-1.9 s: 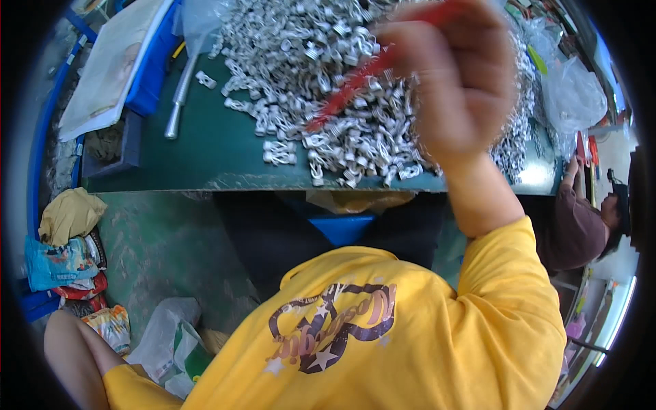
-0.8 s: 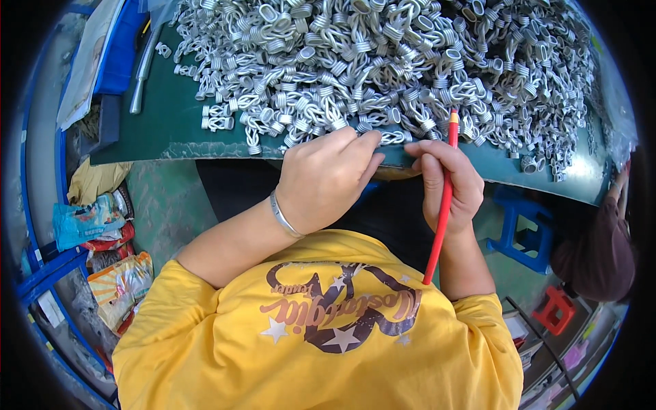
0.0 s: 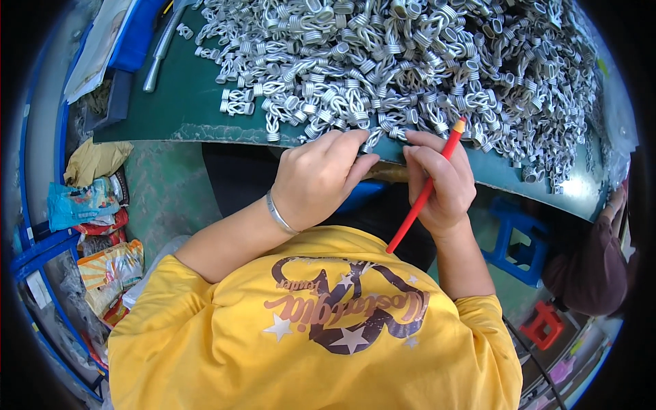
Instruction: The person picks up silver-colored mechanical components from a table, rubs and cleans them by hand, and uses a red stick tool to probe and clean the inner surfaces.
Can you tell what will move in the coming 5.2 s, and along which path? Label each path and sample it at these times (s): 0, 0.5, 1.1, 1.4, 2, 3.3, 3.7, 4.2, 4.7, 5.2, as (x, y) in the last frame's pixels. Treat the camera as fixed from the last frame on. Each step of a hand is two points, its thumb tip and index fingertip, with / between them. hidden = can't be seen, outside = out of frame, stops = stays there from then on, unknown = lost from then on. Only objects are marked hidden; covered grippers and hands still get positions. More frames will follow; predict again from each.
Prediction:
red pencil-like stick tool: (426, 190) (422, 187) (442, 220) (435, 223) (452, 229) (391, 200) (393, 198) (413, 212) (395, 229) (404, 210)
silver knotted metal component: (373, 139) (375, 146) (376, 192) (380, 201) (366, 188) hidden hidden hidden hidden hidden
silver knotted metal component: hidden (319, 131) (319, 131) (319, 131) (319, 131) (321, 137) (315, 138) (326, 153) (335, 162) (344, 171)
left hand: (363, 156)/(364, 135) (363, 159)/(361, 140) (363, 199)/(363, 179) (367, 213)/(364, 192) (354, 201)/(353, 184) (319, 153)/(305, 139) (307, 153)/(298, 137) (311, 164)/(308, 142) (316, 170)/(316, 148) (326, 179)/(324, 155)
right hand: (410, 153)/(415, 146) (402, 163)/(407, 158) (406, 192)/(420, 179) (391, 206)/(418, 189) (417, 204)/(441, 192) (356, 174)/(362, 173) (360, 168)/(361, 168) (363, 185)/(374, 168) (338, 193)/(348, 190) (363, 177)/(376, 161)

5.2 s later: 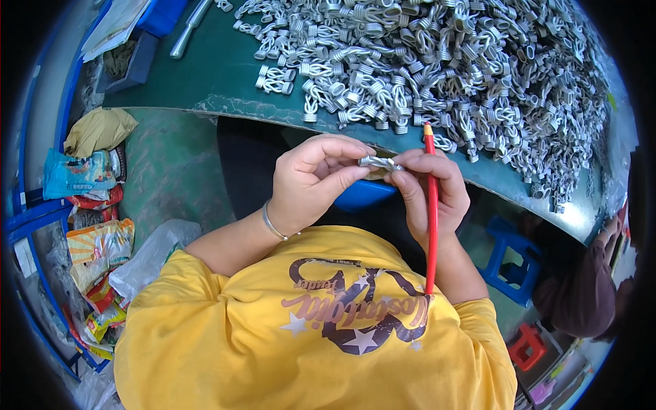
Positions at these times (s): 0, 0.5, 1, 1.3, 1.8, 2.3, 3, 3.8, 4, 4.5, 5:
red pencil-like stick tool: (433, 208) (452, 213) (456, 217) (453, 216) (478, 224) (446, 205) (432, 200) (463, 212) (463, 211) (447, 199) (442, 191)
silver knotted metal component: (380, 163) (393, 176) (396, 182) (391, 187) hidden hidden hidden hidden hidden hidden hidden
silver knotted metal component: (274, 85) (274, 85) (274, 85) (274, 85) (274, 85) (279, 94) (367, 162) (371, 175) hidden hidden hidden
silver knotted metal component: (311, 109) (311, 109) (311, 109) (311, 109) (311, 109) (311, 109) (311, 109) (311, 109) (311, 109) (297, 102) (371, 168)
left hand: (360, 169)/(361, 145) (369, 178)/(371, 158) (372, 189)/(377, 169) (375, 191)/(379, 173) (359, 177)/(359, 168) (276, 104)/(270, 96) (343, 165)/(343, 142) (360, 180)/(358, 167) (359, 182)/(359, 165) (289, 111)/(289, 96) (356, 174)/(354, 151)
right hand: (395, 172)/(412, 158) (426, 177)/(430, 163) (408, 194)/(450, 176) (404, 205)/(447, 180) (455, 193)/(474, 188) (413, 170)/(425, 166) (402, 164)/(407, 151) (425, 189)/(454, 175) (435, 181)/(456, 173) (416, 163)/(430, 158) (397, 169)/(416, 155)

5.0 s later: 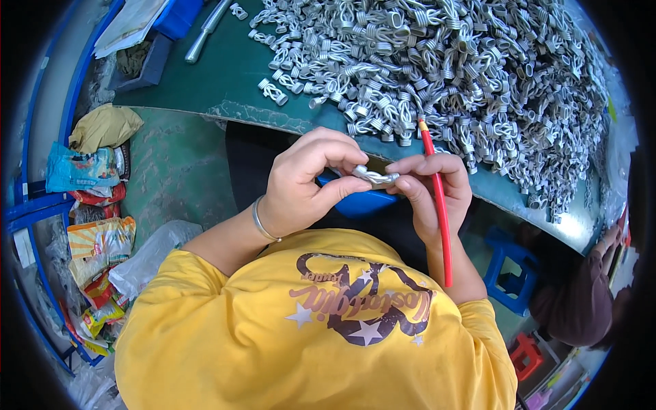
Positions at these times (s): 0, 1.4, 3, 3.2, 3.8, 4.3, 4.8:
red pencil-like stick tool: (441, 200) (461, 210) (449, 196) (422, 164) (463, 209) (464, 219) (445, 196)
silver knotted metal component: hidden hidden hidden (406, 128) (410, 178) (412, 186) hidden
left hand: (361, 183)/(360, 161) (270, 100)/(272, 91) (368, 191)/(371, 172) (379, 199)/(383, 184) (391, 185)/(396, 161) (391, 192)/(393, 173) (369, 179)/(368, 173)
right hand: (399, 179)/(417, 167) (437, 174)/(451, 172) (415, 168)/(437, 162) (405, 138)/(415, 128) (432, 182)/(446, 175) (421, 199)/(457, 186) (424, 161)/(437, 157)

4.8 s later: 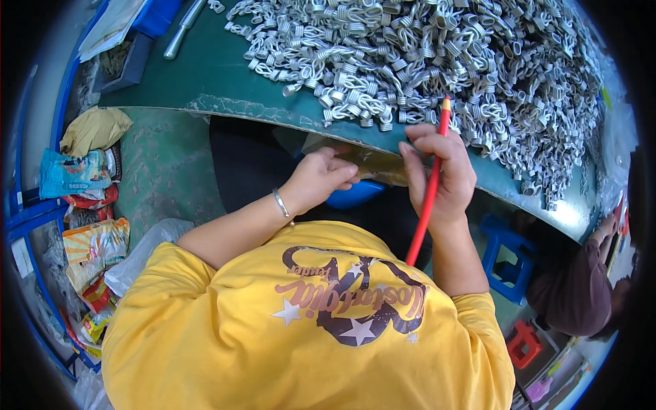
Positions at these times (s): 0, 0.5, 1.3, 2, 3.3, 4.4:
red pencil-like stick tool: (432, 182) (395, 148) (419, 192) (446, 196) (455, 197) (408, 154)
silver knotted metal component: hidden hidden (376, 146) (385, 163) hidden hidden
left hand: (353, 168)/(353, 162) (356, 142)/(354, 119) (371, 161)/(373, 140) (368, 170)/(373, 147) (376, 158)/(384, 132) (347, 165)/(349, 153)
right hand: (408, 146)/(421, 141) (389, 126)/(389, 115) (387, 158)/(405, 158) (396, 179)/(440, 161) (423, 158)/(447, 151) (398, 132)/(398, 116)

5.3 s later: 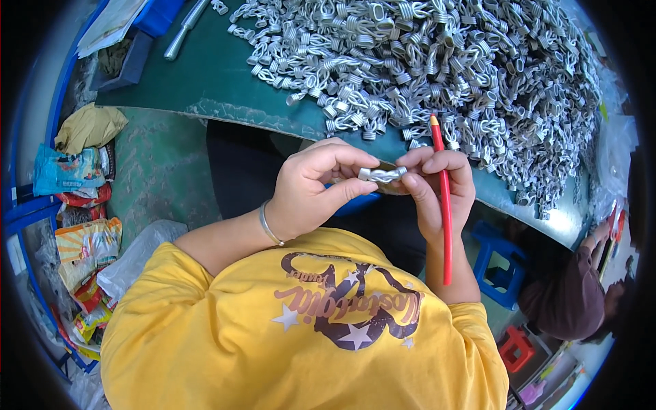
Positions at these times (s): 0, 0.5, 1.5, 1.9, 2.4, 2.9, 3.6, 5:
red pencil-like stick tool: (445, 199) (447, 213) (447, 208) (442, 212) (461, 212) (441, 195) (447, 207) (441, 211)
silver knotted metal component: (382, 175) (371, 187) hidden hidden hidden hidden hidden hidden
silver knotted metal component: hidden hidden hidden hidden (454, 150) (436, 170) (399, 177) (399, 179)
left hand: (366, 188)/(370, 161) (356, 194)/(357, 173) (366, 186)/(369, 165) (365, 194)/(370, 169) (344, 170)/(348, 161) (377, 191)/(384, 174) (387, 182)/(389, 167) (381, 191)/(382, 175)
right hand: (410, 176)/(429, 162) (406, 195)/(430, 185) (410, 177)/(425, 174) (397, 191)/(434, 182) (449, 175)/(464, 180) (432, 171)/(445, 169) (421, 179)/(443, 180) (416, 186)/(436, 165)

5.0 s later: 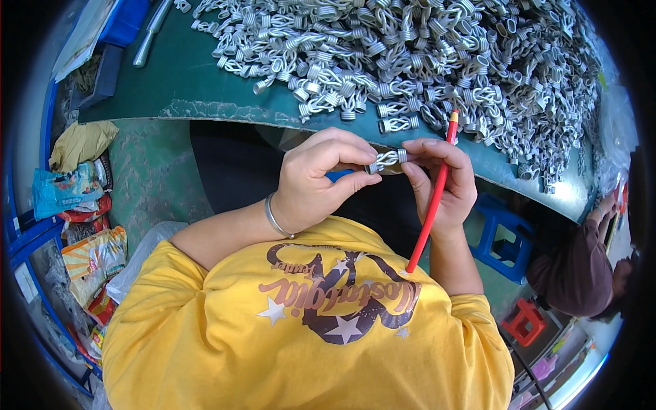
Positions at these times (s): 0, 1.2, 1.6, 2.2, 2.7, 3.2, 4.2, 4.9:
red pencil-like stick tool: (437, 192) (434, 194) (431, 193) (441, 198) (434, 196) (449, 194) (442, 197) (406, 167)
left hand: (368, 174)/(367, 156) (363, 174)/(359, 138) (363, 176)/(361, 143) (361, 167)/(361, 146) (362, 173)/(365, 151) (361, 171)/(367, 154) (358, 164)/(369, 168) (338, 149)/(346, 154)
right hand: (406, 165)/(427, 142) (402, 172)/(423, 153) (397, 173)/(418, 155) (407, 173)/(426, 155) (399, 176)/(421, 161) (402, 181)/(441, 158) (405, 172)/(426, 160) (397, 151)/(395, 138)

